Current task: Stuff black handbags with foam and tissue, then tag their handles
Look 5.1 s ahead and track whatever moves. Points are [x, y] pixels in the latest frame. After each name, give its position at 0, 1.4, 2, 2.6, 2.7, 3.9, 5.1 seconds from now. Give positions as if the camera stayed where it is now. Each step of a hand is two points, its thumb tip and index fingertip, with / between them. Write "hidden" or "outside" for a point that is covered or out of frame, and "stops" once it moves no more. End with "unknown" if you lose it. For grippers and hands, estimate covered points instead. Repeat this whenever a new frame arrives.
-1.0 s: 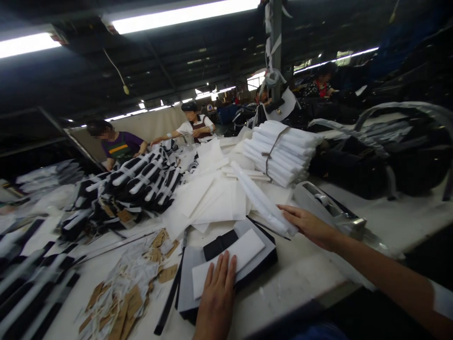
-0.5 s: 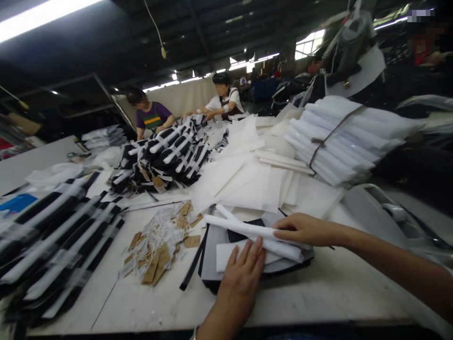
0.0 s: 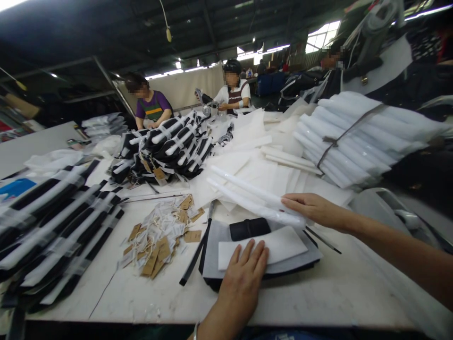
long white foam strip: [253, 193] [247, 214] [244, 223] [245, 215] [245, 214] [244, 223] [244, 228]
long white foam strip: [253, 205] [253, 232] [249, 229] [247, 228] [247, 228] [294, 172] [294, 172]
left hand: [249, 271]/[267, 250] [259, 264]/[268, 249] [262, 264]/[271, 249] [258, 263]/[272, 250] [258, 262]/[272, 250] [260, 264]/[270, 249] [257, 266]/[272, 250]
right hand: [279, 205]/[281, 216] [274, 221]/[269, 223] [267, 222]/[262, 226] [264, 227]/[264, 235] [264, 226]/[264, 233] [250, 228]/[256, 237] [277, 226]/[265, 218]

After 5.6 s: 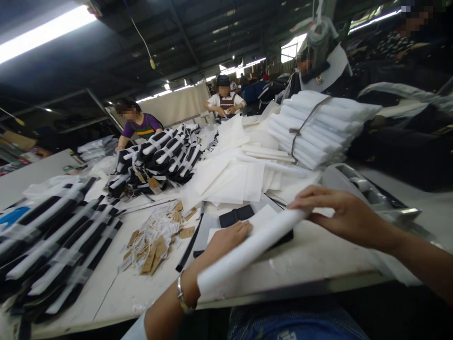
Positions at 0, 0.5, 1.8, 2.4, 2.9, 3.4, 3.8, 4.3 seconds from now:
long white foam strip: [253, 246] [236, 264] hidden hidden hidden hidden hidden hidden
pile of thin white foam sheets: [226, 180] [226, 180] [226, 180] [223, 176] [221, 165] [226, 170] stops
left hand: [244, 244]/[253, 229] [256, 254]/[254, 225] [253, 246]/[258, 229] [255, 242]/[260, 230] [254, 241]/[259, 230] [243, 246]/[258, 230] [239, 247]/[256, 233] [256, 254]/[253, 230]
right hand: [299, 215]/[285, 209] [273, 248]/[263, 247] [303, 235]/[301, 223] [242, 195]/[230, 186] [239, 174]/[230, 168] [295, 217]/[297, 227] [288, 217]/[278, 230] [284, 217]/[276, 221]

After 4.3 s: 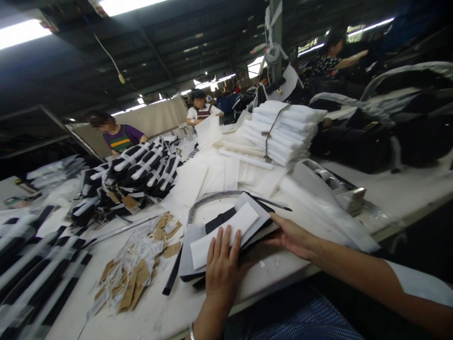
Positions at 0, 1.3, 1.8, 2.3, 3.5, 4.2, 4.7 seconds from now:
flat white foam pad: [226, 235] [220, 236] [214, 234] [220, 235] [231, 244] stops
translucent tissue strip: hidden [313, 250] [293, 284] [277, 270] [242, 197] [236, 193] [240, 201]
left hand: [245, 255]/[239, 231] [228, 249]/[232, 230] [223, 248]/[225, 228] [226, 252]/[234, 233] [251, 256]/[256, 243] stops
right hand: [266, 213]/[259, 219] [305, 236]/[298, 238] [271, 257]/[260, 232] [259, 228]/[252, 218] [244, 199]/[238, 203] [231, 187]/[232, 192] [231, 197]/[237, 199]

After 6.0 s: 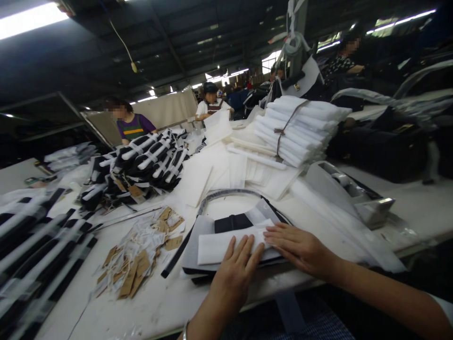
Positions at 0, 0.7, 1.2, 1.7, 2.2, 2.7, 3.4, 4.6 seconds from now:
translucent tissue strip: [269, 238] [274, 262] [275, 257] [277, 257] [276, 263] [287, 305] [295, 316] [267, 243]
left hand: [249, 264]/[261, 245] [254, 266]/[270, 249] [262, 265]/[270, 249] [262, 265]/[270, 249] [255, 266]/[270, 248] [271, 262]/[269, 244] [263, 257]/[269, 244] [259, 258]/[264, 249]
right hand: [278, 248]/[264, 242] [292, 278]/[273, 270] [252, 225]/[243, 217] [251, 221]/[250, 222] [296, 272]/[280, 265] [309, 286]/[287, 281] [314, 333]/[289, 326] [258, 230]/[260, 230]

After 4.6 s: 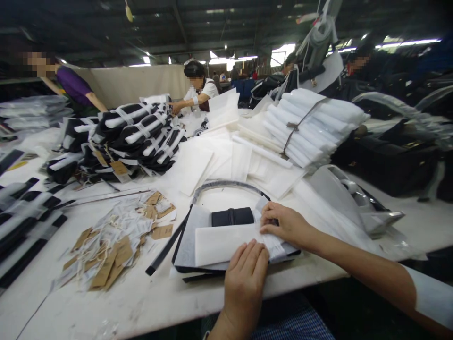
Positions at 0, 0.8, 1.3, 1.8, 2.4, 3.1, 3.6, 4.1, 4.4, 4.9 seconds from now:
translucent tissue strip: [271, 244] [269, 235] [271, 236] [270, 235] [272, 235] stops
piece of clear tape: hidden hidden hidden hidden [398, 235] [308, 234] [265, 235] [265, 235] stops
left hand: [264, 261]/[269, 251] [256, 261]/[270, 241] [258, 259]/[272, 242] [257, 259]/[271, 242] [262, 261]/[274, 243] [264, 262]/[271, 243] [266, 261]/[270, 248] stops
right hand: [261, 228]/[263, 228] [334, 196]/[331, 193] [378, 179]/[390, 190] unknown

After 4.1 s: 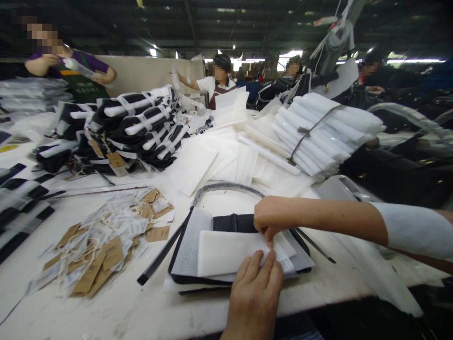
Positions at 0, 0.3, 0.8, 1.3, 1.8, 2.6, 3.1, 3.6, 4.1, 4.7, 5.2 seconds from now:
black handbag with tissue-covered flap: [239, 248] [239, 248] [239, 248] [239, 248] [239, 248] [241, 251] [243, 246] [239, 242] [235, 234] stops
flat white foam pad: [244, 252] [244, 252] [244, 252] [244, 252] [244, 252] [247, 250] [247, 247] [243, 243] [237, 236] [235, 232] [236, 229]
long white foam strip: [212, 286] [212, 286] [212, 286] [212, 286] [212, 286] [205, 287] [235, 275] [236, 268] [238, 256] [237, 252] [241, 250]
translucent tissue strip: [281, 254] [281, 253] [280, 253] [280, 253] [280, 253] [279, 255] [278, 251] [274, 247] [269, 234] [266, 227] [268, 223]
translucent tissue strip: hidden hidden hidden hidden hidden hidden hidden hidden hidden [353, 240] [327, 319]
piece of clear tape: [273, 247] [271, 246] [272, 243] [272, 243] [272, 243] [271, 244] [271, 244] [269, 240] [263, 227] [260, 221] [262, 217]
left hand: [279, 278]/[279, 266] [280, 280]/[280, 266] [280, 277]/[280, 266] [278, 276]/[280, 266] [274, 275]/[279, 260] [267, 292]/[276, 274] [210, 275]/[227, 256] [214, 284]/[226, 254] [205, 272]/[223, 254] [206, 269]/[219, 249] [208, 266]/[218, 247]
right hand: [270, 247]/[267, 236] [267, 245]/[266, 228] [262, 228]/[259, 217] [259, 222]/[246, 203] [262, 236]/[249, 224] [277, 273]/[260, 254] [278, 306]/[266, 300] outside/[267, 327] [325, 268]/[308, 254] [356, 235]/[364, 242] [320, 283]/[307, 269]

